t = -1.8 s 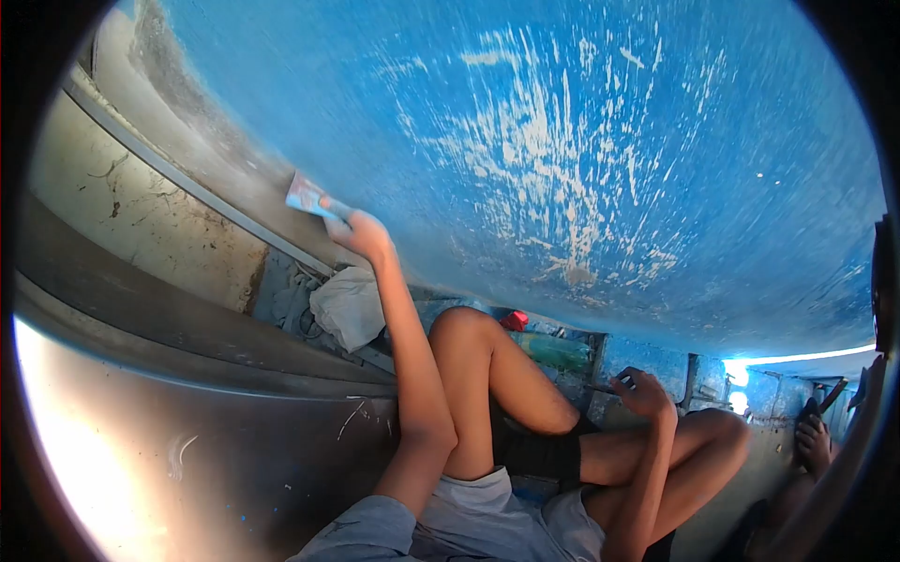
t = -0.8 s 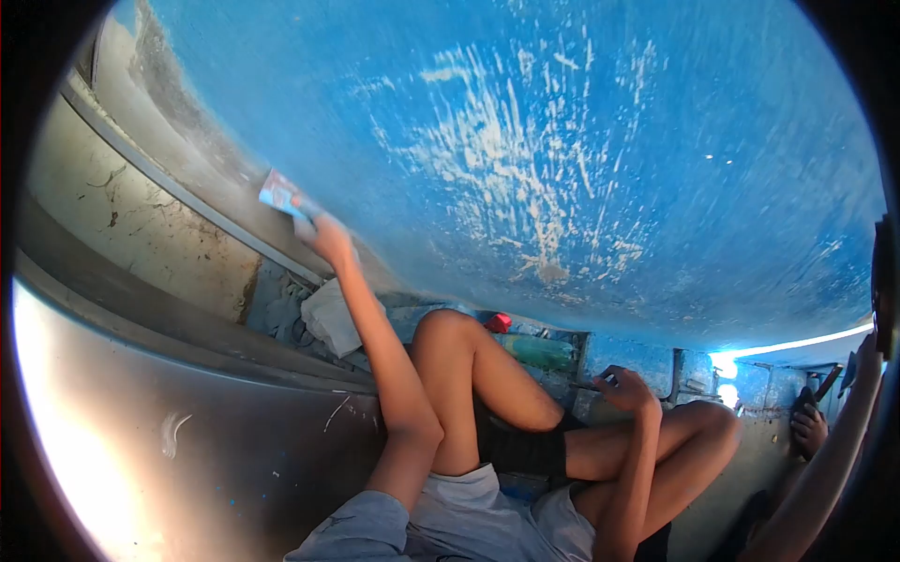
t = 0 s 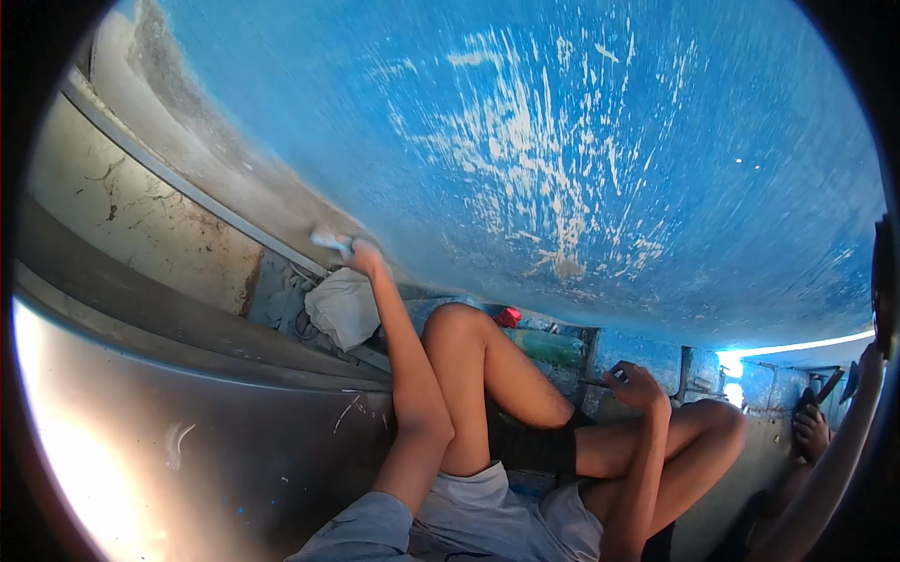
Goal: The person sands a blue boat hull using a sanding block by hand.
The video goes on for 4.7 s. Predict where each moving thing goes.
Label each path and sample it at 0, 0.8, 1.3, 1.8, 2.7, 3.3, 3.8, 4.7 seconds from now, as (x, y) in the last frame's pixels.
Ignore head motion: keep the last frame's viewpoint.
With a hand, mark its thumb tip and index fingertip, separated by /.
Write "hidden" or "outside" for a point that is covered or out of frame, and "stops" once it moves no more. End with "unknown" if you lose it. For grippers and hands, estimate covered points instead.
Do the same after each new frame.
folded reddish sandpaper: (332, 239) (312, 213) (297, 191) (291, 181) (334, 239) (336, 218) (328, 210) (286, 190)

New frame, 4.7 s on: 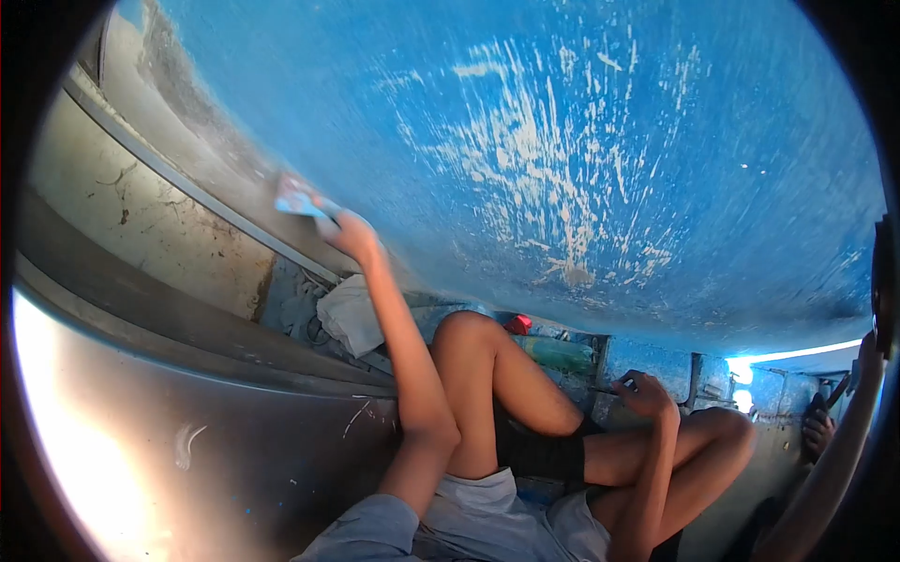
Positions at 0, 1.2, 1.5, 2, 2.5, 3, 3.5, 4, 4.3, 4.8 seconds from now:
folded reddish sandpaper: (298, 198) (339, 241) (312, 204) (317, 208) (341, 228) (442, 218) (628, 349) (617, 344) (617, 349) (610, 366)
left hand: (322, 208)/(323, 207) (356, 236)/(350, 234) (342, 216)/(331, 212) (344, 220)/(340, 217) (357, 232)/(357, 226) (397, 240)/(419, 205) (620, 348)/(613, 350) (612, 352)/(610, 351) (609, 348)/(603, 350) (624, 359)/(605, 374)
right hand: (616, 383)/(623, 384) (615, 379)/(622, 379) (616, 380)/(621, 381) (615, 381)/(622, 380) (615, 379)/(622, 378) (616, 374)/(623, 372) (666, 336)/(650, 340) (628, 347)/(632, 352) stops

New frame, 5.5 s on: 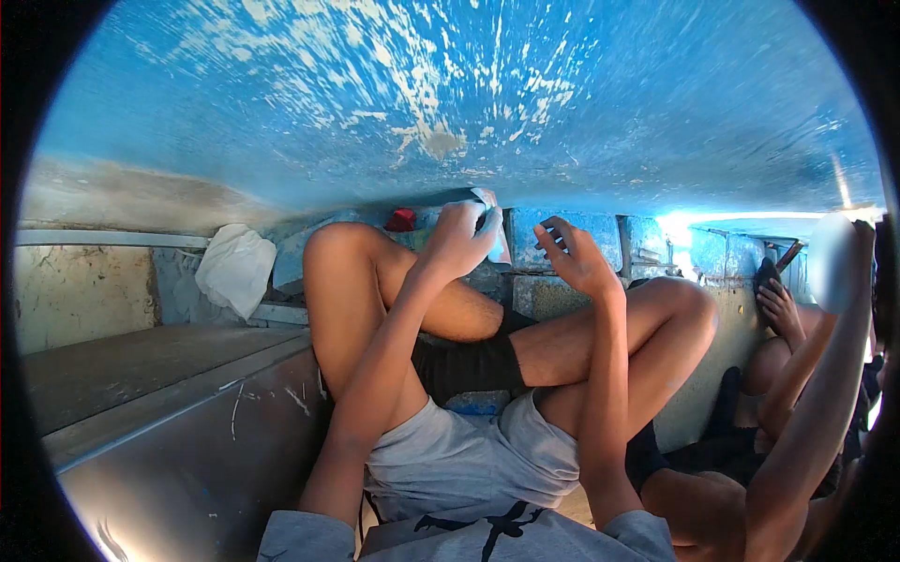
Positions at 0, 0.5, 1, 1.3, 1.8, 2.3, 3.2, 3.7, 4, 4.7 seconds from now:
folded reddish sandpaper: (494, 228) (511, 224) (483, 230) (480, 229) (484, 208) (486, 196) (516, 232) (528, 238) (521, 245) (483, 210)
left hand: (495, 211)/(483, 229) (513, 200)/(497, 214) (486, 198)/(480, 208) (482, 197)/(478, 210) (482, 199)/(481, 205) (473, 189)/(471, 197) (502, 240)/(493, 234) (510, 222)/(504, 237) (518, 234)/(491, 244) (489, 196)/(476, 210)
right hand: (538, 230)/(544, 233) (536, 235)/(543, 237) (534, 239)/(541, 239) (534, 241)/(542, 240) (534, 244)/(542, 243) (533, 245)/(541, 243) (550, 223)/(551, 226) (563, 214)/(560, 220) (550, 224)/(550, 228) (539, 236)/(544, 229)

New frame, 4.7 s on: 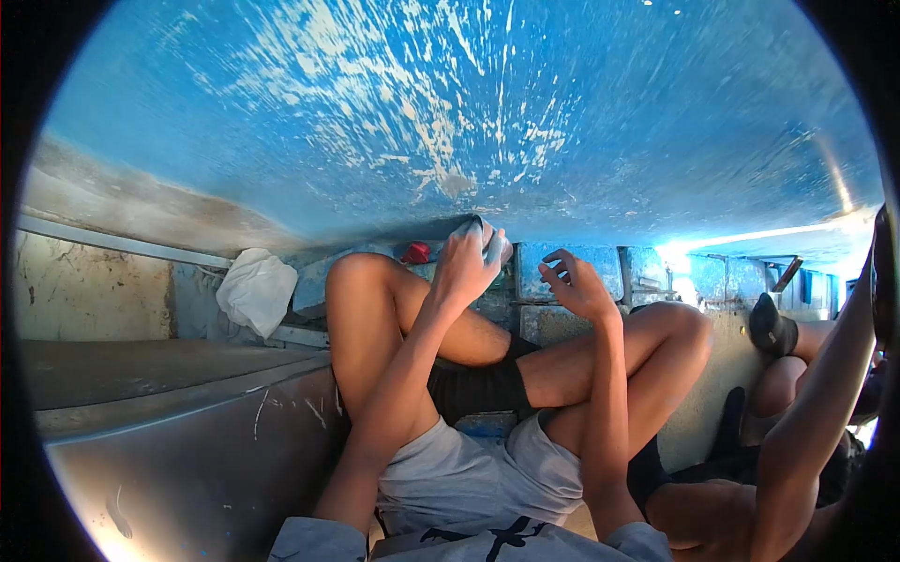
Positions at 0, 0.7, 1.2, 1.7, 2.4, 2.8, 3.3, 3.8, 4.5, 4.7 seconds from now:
folded reddish sandpaper: (492, 243) (486, 234) (494, 230) (481, 237) (476, 221) (467, 206) (481, 222) (460, 200) (474, 209) (473, 204)
left hand: (497, 231)/(486, 243) (489, 217)/(480, 226) (496, 220)/(489, 224) (479, 219)/(475, 224) (466, 199)/(460, 210) (457, 194)/(452, 207) (470, 196)/(467, 210) (449, 185)/(447, 200) (460, 194)/(461, 204) (460, 193)/(461, 203)
right hand: (543, 267)/(548, 261) (539, 274)/(546, 269) (539, 275)/(544, 271) (539, 277)/(545, 273) (536, 279)/(543, 276) stops

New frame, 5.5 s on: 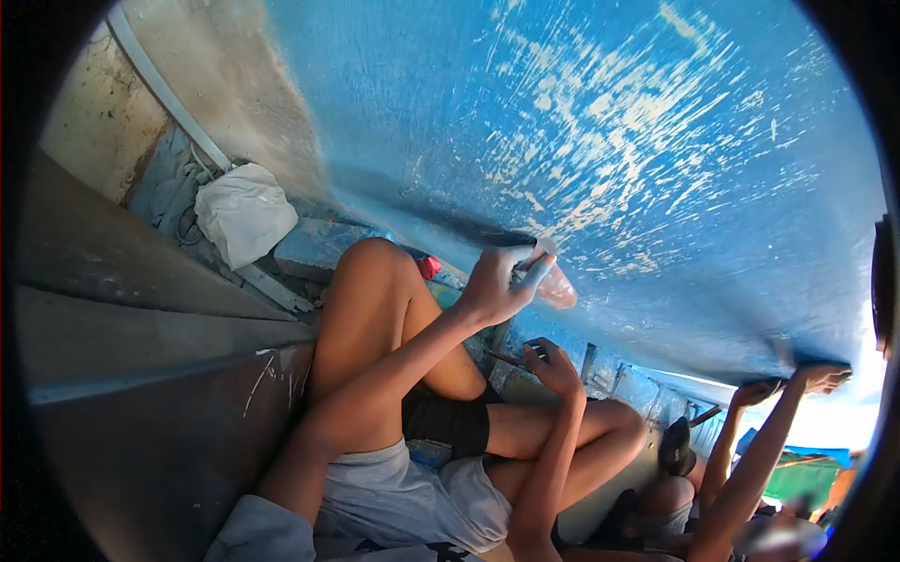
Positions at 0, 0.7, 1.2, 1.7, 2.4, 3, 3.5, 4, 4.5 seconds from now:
folded reddish sandpaper: (551, 280) (540, 268) (544, 289) (529, 257) (522, 249) (547, 282) (539, 279) (551, 330) (537, 333)
left hand: (549, 254)/(536, 264) (536, 247)/(528, 255) (537, 259)/(525, 267) (514, 230)/(513, 245) (510, 223)/(510, 238) (539, 255)/(519, 270) (536, 259)/(519, 272) (554, 336)/(535, 332) (551, 347)/(551, 334)
right hand: (526, 349)/(528, 347) (527, 349)/(529, 348) (523, 350)/(526, 349) (524, 351)/(526, 349) (525, 348)/(528, 345) (530, 347)/(532, 346) (527, 346)/(529, 343) (563, 344)/(555, 330) (549, 341)/(552, 327)

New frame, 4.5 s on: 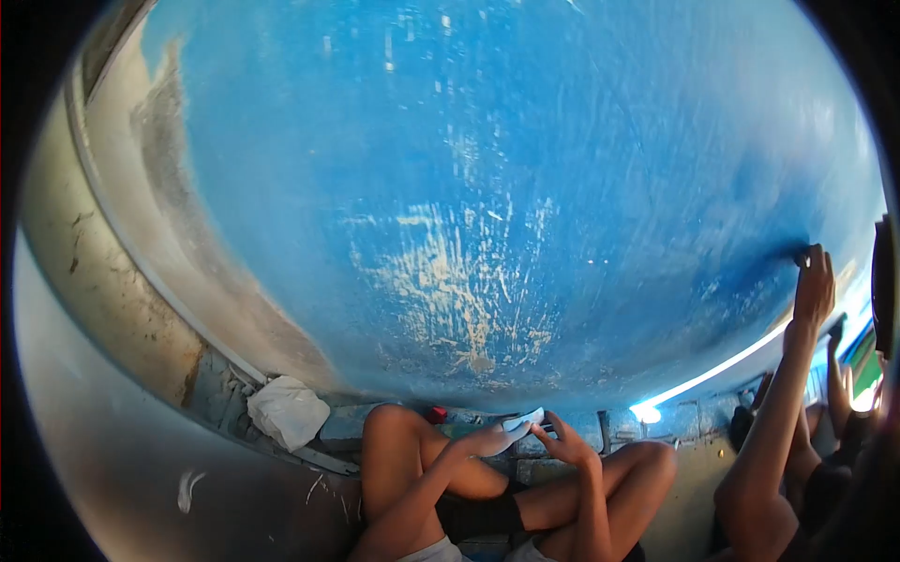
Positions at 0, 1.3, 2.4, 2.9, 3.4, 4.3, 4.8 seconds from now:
folded reddish sandpaper: (522, 423) hidden hidden hidden hidden hidden (385, 304)
left hand: (528, 427)/(533, 418) (412, 293)/(377, 253) (429, 160)/(384, 102) (450, 315)/(433, 278) (434, 276)/(401, 233) (435, 363)/(400, 348) (411, 314)/(372, 288)
right hand: (536, 425)/(539, 414) (790, 226)/(806, 205) (788, 228)/(804, 205) (782, 223)/(797, 206) (594, 362)/(597, 353) (786, 219)/(797, 199) (715, 256)/(721, 240)

